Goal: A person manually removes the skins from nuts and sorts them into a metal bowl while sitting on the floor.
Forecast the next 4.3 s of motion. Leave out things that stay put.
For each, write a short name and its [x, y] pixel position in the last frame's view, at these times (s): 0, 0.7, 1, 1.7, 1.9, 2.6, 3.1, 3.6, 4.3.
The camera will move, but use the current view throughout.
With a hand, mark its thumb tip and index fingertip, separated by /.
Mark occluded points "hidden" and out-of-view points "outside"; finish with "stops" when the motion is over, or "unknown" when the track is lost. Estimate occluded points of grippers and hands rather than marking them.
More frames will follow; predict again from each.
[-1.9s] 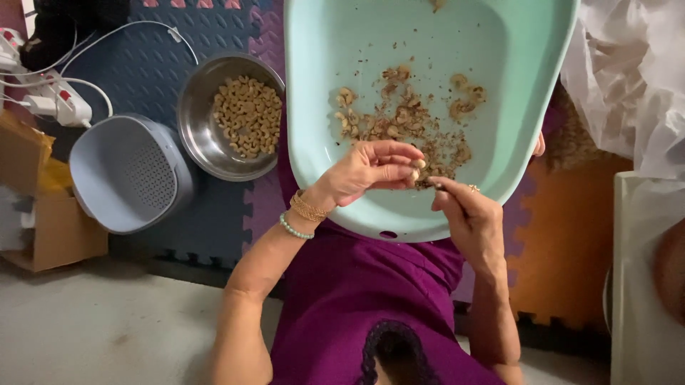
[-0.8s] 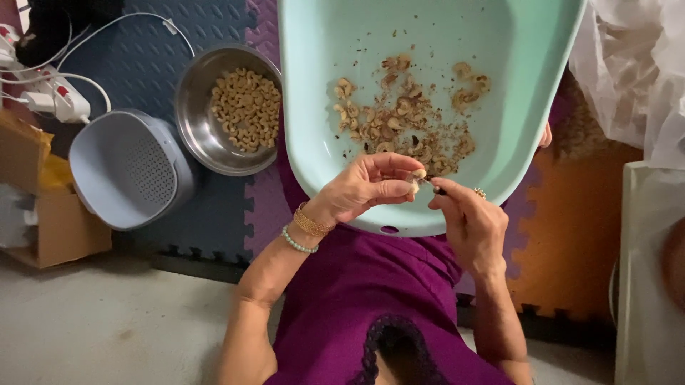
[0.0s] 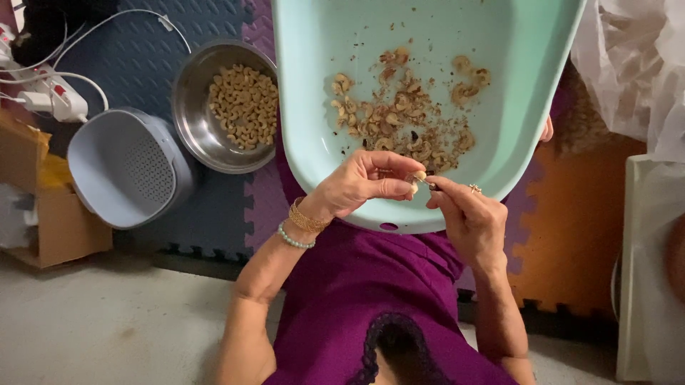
pale cashew nut: [416, 181] [413, 179] [412, 169] [408, 178] [407, 176] [408, 174] [410, 165] [410, 164] [411, 173]
small black-handled knife: [439, 188] [433, 193] [437, 190] [430, 195] [430, 194] [430, 190] [430, 183] [429, 182] [458, 178]
left hand: [410, 188]/[418, 165] [404, 185]/[417, 163] [403, 176]/[415, 154] [402, 186]/[412, 162] [400, 185]/[410, 160] [401, 180]/[409, 159] [410, 177]/[412, 154] [411, 176]/[406, 157] [406, 180]/[411, 165]
right hand: [437, 189]/[430, 180] [436, 193]/[414, 196] [432, 195]/[427, 182] [425, 197]/[417, 186] [426, 191]/[417, 182] [428, 183]/[420, 175] [431, 183]/[427, 170] [430, 180]/[427, 168] [444, 168]/[442, 159]

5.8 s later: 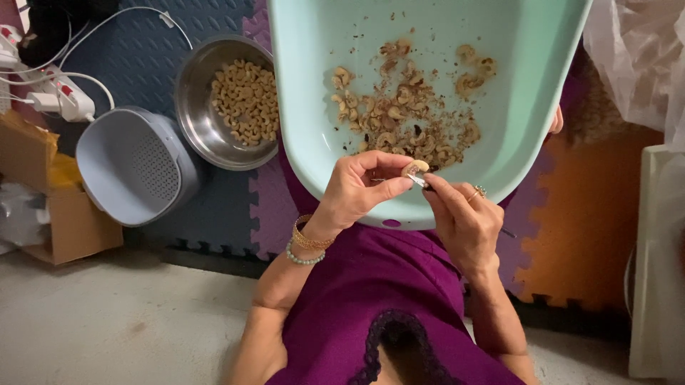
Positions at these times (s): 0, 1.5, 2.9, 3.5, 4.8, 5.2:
pale cashew nut: [415, 167] [404, 155] [412, 165] [407, 161] [408, 162] [412, 162]
small black-handled knife: [435, 190] [425, 175] [443, 180] [430, 188] stops
left hand: [413, 185]/[412, 161] [409, 169]/[400, 151] [410, 184]/[410, 153] [406, 177]/[405, 149] [405, 179]/[406, 152] [407, 179]/[410, 153]
right hand: [432, 188]/[428, 178] [419, 169]/[421, 159] [424, 180]/[424, 177] [424, 186]/[419, 173] [430, 186]/[426, 175] [432, 185]/[428, 176]

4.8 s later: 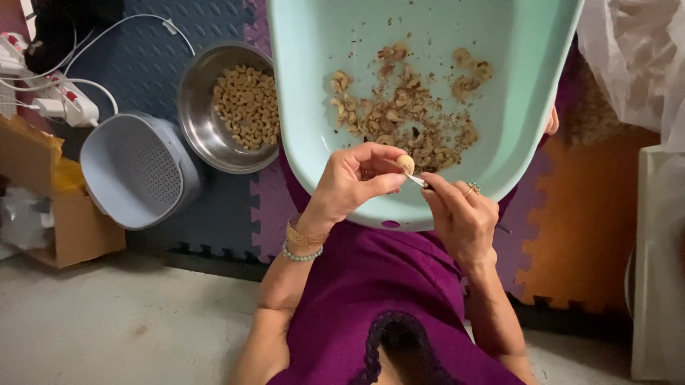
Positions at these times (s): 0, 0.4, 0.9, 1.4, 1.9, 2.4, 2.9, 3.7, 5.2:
pale cashew nut: [406, 164] [410, 164] [410, 164] [405, 162] [403, 161] [405, 159] [414, 173] [409, 163] [433, 158]
small black-handled knife: [432, 189] [433, 189] [431, 188] [428, 185] [429, 180] [429, 180] [441, 173] [434, 183] [453, 179]
left hand: [403, 181]/[404, 155] [405, 180]/[408, 155] [403, 180]/[406, 156] [400, 178]/[404, 154] [399, 178]/[405, 155] [402, 176]/[403, 155] [405, 187]/[414, 172] [405, 180]/[407, 158] [420, 164]/[431, 150]
right hand: [428, 188]/[424, 177] [430, 187]/[426, 177] [430, 187]/[426, 175] [423, 181]/[422, 169] [428, 173]/[425, 161] [426, 179]/[424, 167] [438, 165]/[430, 156] [431, 181]/[429, 170] [429, 168]/[440, 160]

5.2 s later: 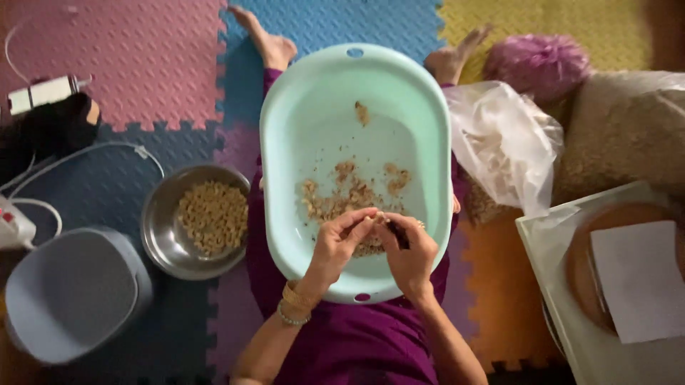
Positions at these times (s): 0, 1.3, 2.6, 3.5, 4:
small black-handled knife: [397, 232] [420, 227] [399, 231] stops
right hand: [378, 226]/[385, 218] [403, 223]/[403, 206] [398, 232]/[393, 217] [399, 231]/[393, 217] [399, 226]/[395, 212]

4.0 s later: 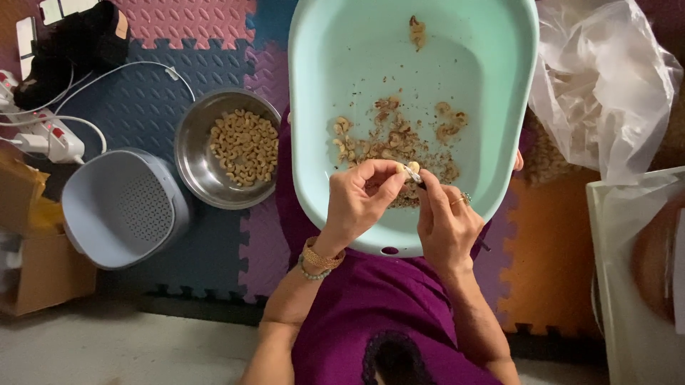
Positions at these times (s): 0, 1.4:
small black-handled knife: [427, 189] [436, 205]
right hand: [426, 186]/[423, 170] [426, 181]/[415, 182]

